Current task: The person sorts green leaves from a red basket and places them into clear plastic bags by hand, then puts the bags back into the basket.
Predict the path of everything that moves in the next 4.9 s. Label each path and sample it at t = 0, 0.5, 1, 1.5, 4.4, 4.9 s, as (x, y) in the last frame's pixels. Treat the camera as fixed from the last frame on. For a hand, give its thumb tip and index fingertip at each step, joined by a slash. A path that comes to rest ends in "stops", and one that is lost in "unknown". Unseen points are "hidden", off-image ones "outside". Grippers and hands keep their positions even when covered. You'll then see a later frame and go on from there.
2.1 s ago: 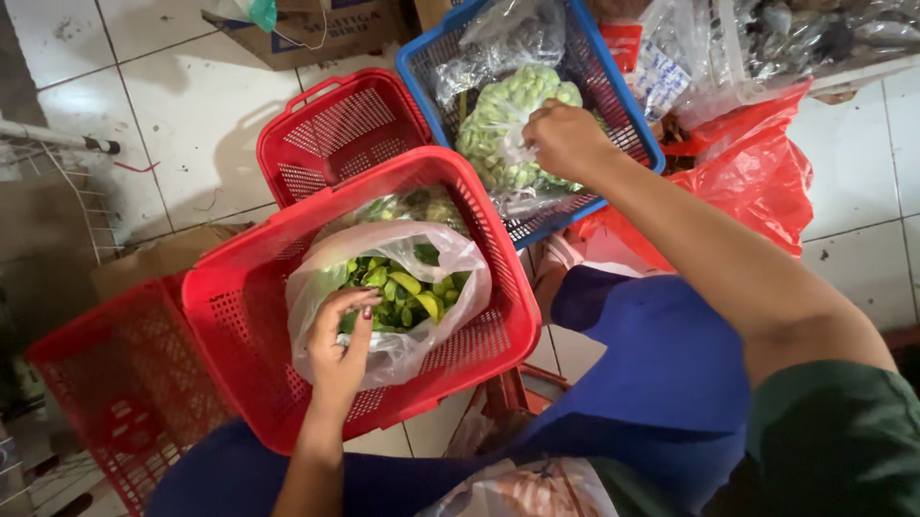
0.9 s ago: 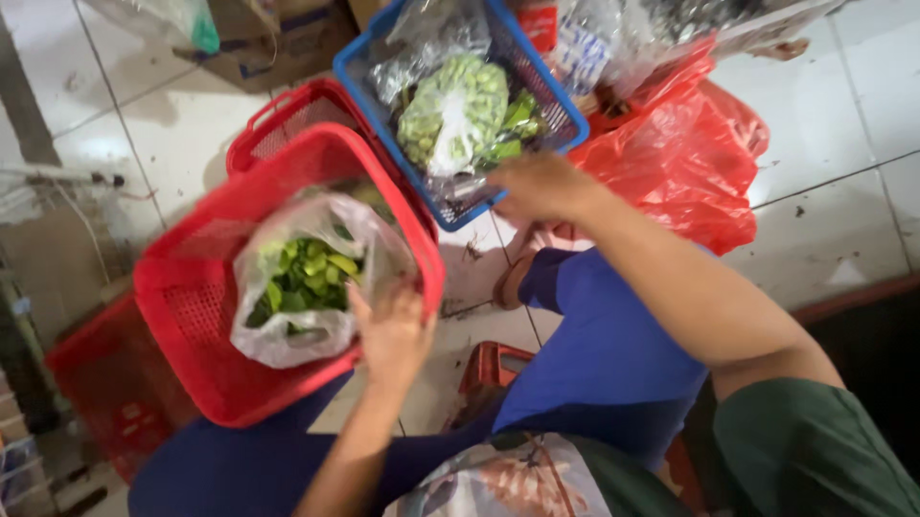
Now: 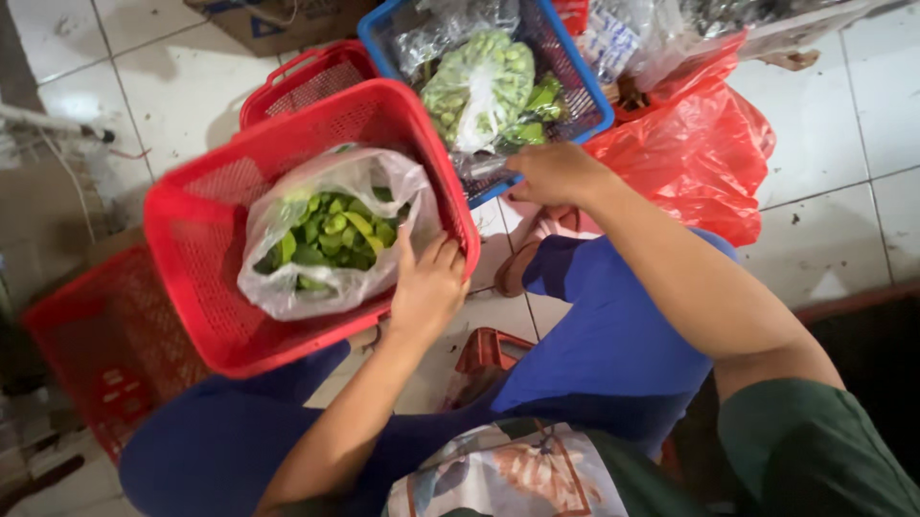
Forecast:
blue plastic basket: (486, 79) (477, 80) (501, 69) stops
left hand: (467, 278)/(460, 252) (488, 266)/(453, 224) (576, 233)/(561, 178) (567, 234)/(545, 178) (573, 223)/(547, 171) (559, 215)/(537, 164)
right hand: (516, 194)/(514, 170) (559, 107)/(553, 98) (601, 104)/(615, 71) (626, 63)/(627, 56) outside unknown

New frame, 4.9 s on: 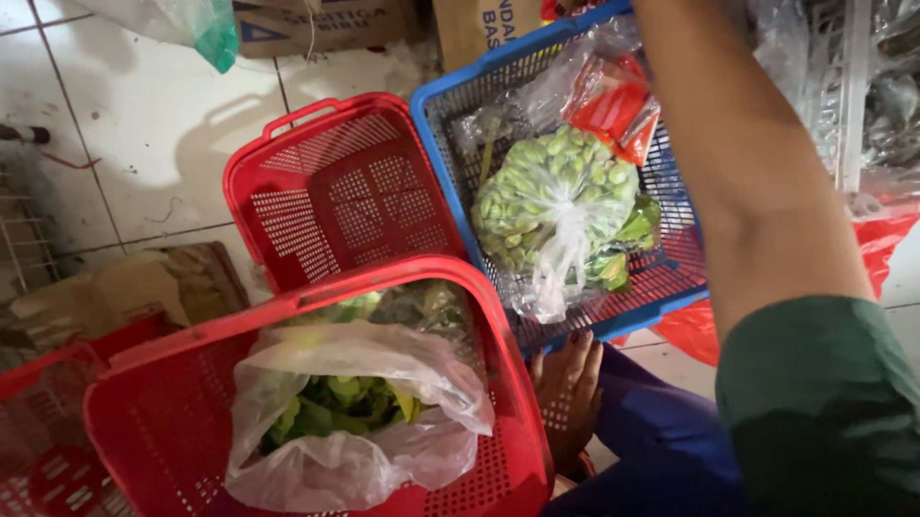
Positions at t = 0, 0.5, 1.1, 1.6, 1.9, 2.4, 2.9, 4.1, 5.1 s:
blue plastic basket: (563, 180) (563, 180) (563, 180) (563, 180) (563, 180) (563, 180) (563, 180) (600, 104) (558, 115)
blue and white packet of plastic bags: (717, 141) (717, 141) (723, 122) (793, 128) (592, 380) (388, 461) (375, 427) (380, 413) (387, 420)
left hand: (598, 373)/(584, 316) (592, 373)/(587, 323) (592, 379)/(583, 327) (595, 383)/(584, 330) (593, 454)/(575, 370) (380, 442)/(380, 410) (366, 433)/(364, 406) (367, 423)/(362, 401) (379, 428)/(374, 410)

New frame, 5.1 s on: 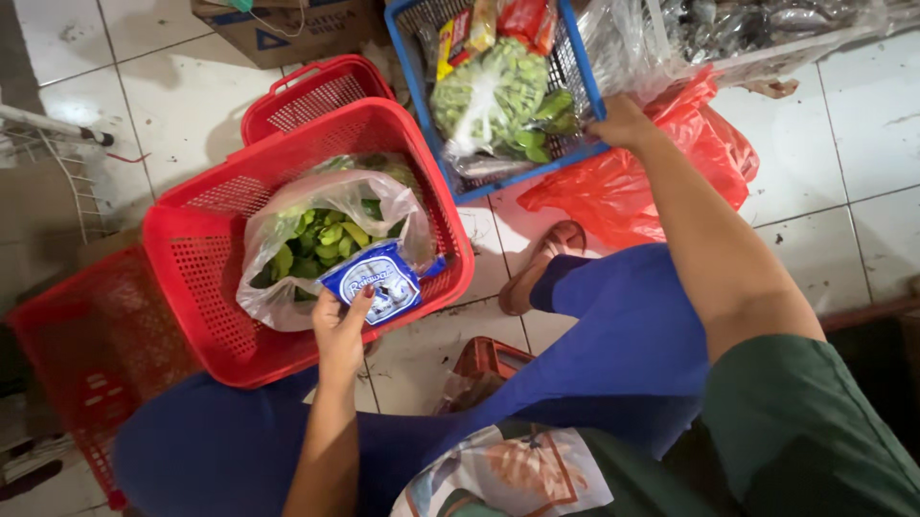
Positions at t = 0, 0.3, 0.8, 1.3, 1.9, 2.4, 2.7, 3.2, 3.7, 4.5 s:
blue plastic basket: (496, 79) (494, 87) (480, 100) stops
white plastic bag of green leaves: (331, 244) (331, 244) (331, 244) (331, 244) (331, 244) (331, 244) (331, 244) (331, 244) (298, 260) (316, 246)
blue and white packet of plastic bags: (374, 283) (372, 282) (380, 286) (379, 287) (357, 279) (368, 269) (387, 257) (417, 242) (418, 188) (389, 171)
left hand: (367, 290)/(362, 277) (367, 289)/(362, 278) (375, 291)/(369, 279) (376, 294)/(367, 280) (351, 287)/(343, 273) (364, 276)/(356, 261) (381, 261)/(379, 242) (402, 253)/(393, 239) (378, 274)/(344, 229) (228, 269)/(229, 254)
right hand: (587, 130)/(587, 124) (590, 146)/(588, 129) (501, 158)/(484, 122) (508, 134)/(495, 129) (503, 163)/(504, 157) (484, 167)/(474, 151) (423, 244)/(416, 238) (445, 218)/(445, 213) (450, 191)/(454, 175) (413, 175)/(424, 168)

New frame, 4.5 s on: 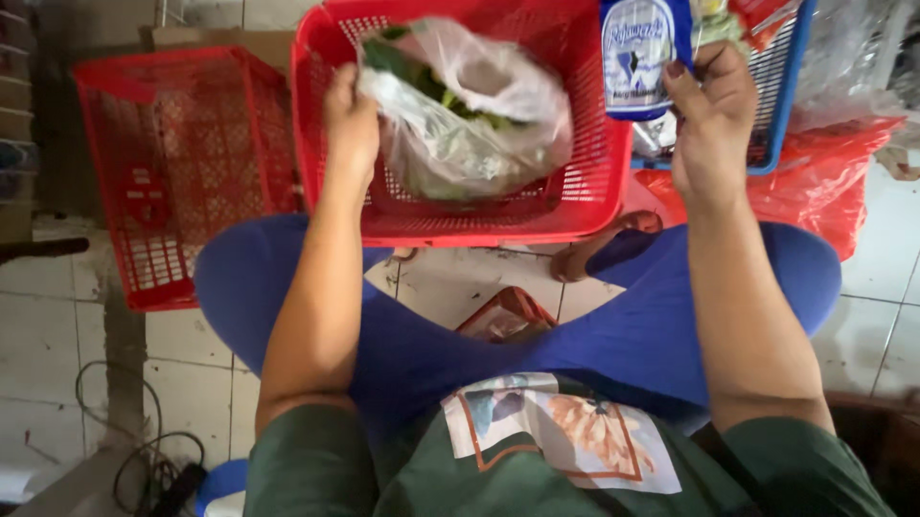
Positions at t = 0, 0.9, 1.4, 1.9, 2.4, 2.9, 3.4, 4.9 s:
white plastic bag of green leaves: (467, 112) (514, 99) (489, 107) (491, 115) stops
blue and white packet of plastic bags: (644, 55) (623, 42) (580, 51) (536, 101) (546, 116) (525, 126) (523, 132) (508, 128)
left hand: (373, 92)/(379, 77) (450, 75)/(446, 45) (460, 124)/(452, 69) (545, 152)/(486, 43) (539, 175)/(523, 76) (515, 119)/(510, 99) (515, 122)/(512, 100) (518, 134)/(516, 114)
right hand: (669, 70)/(687, 67) (619, 78)/(635, 76) (589, 72)/(598, 66) (561, 97)/(569, 96) (593, 88)/(598, 64) (582, 112)/(574, 96) (566, 108)/(564, 97) (601, 124)/(604, 77)

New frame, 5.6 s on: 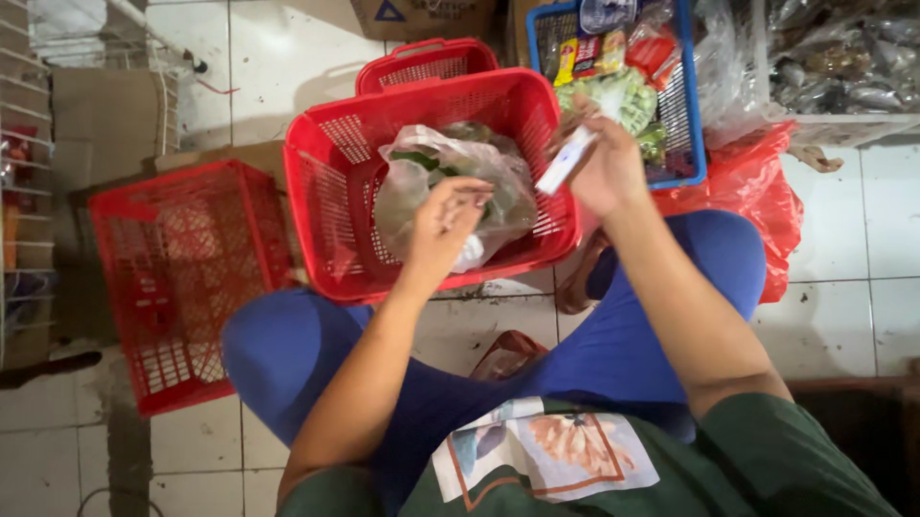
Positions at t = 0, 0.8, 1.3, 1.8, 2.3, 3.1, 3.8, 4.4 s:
folded white bundle of plastic bags: (566, 159) (496, 189) (456, 158) (467, 189) (481, 200) (501, 221) (565, 194) hidden
small clear plastic bag: hidden hidden hidden hidden hidden hidden (788, 104) (717, 109)
left hand: (480, 209)/(481, 186) (472, 196)/(468, 182) (432, 179)/(425, 159) (467, 199)/(450, 161) (473, 200)/(477, 186) (475, 212)/(489, 195) (565, 163)/(564, 155) (665, 55)/(681, 61)
right hand: (585, 117)/(580, 98) (500, 199)/(498, 176) (603, 116)/(614, 70) (497, 195)/(487, 181) (499, 187)/(508, 186) (497, 202)/(519, 206) (828, 100)/(821, 100) (779, 90)/(771, 84)

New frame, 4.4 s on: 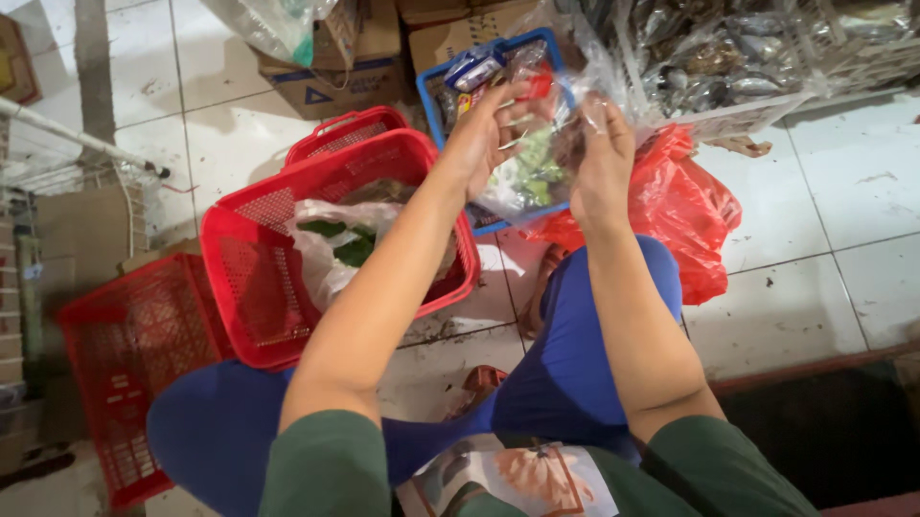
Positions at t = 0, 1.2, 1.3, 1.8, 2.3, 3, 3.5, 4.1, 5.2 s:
small clear plastic bag: (553, 129) (371, 221) (376, 232) (382, 226) (360, 204) (375, 253) (369, 252) (380, 236) (338, 210)
left hand: (498, 92)/(521, 94) (353, 210)/(355, 197) (355, 208)/(363, 202) (359, 212)/(361, 210) (311, 187)/(320, 184) (364, 226)/(377, 229) (360, 232)/(371, 233) (354, 222)/(371, 231) (338, 225)/(330, 226)
right hand: (591, 106)/(584, 102) (385, 192)/(378, 185) (385, 196)/(378, 189) (389, 196)/(386, 195) (364, 162)/(359, 156) (338, 240)/(355, 241) (332, 246)/(350, 245) (352, 192)/(366, 198) (349, 199)/(348, 200)

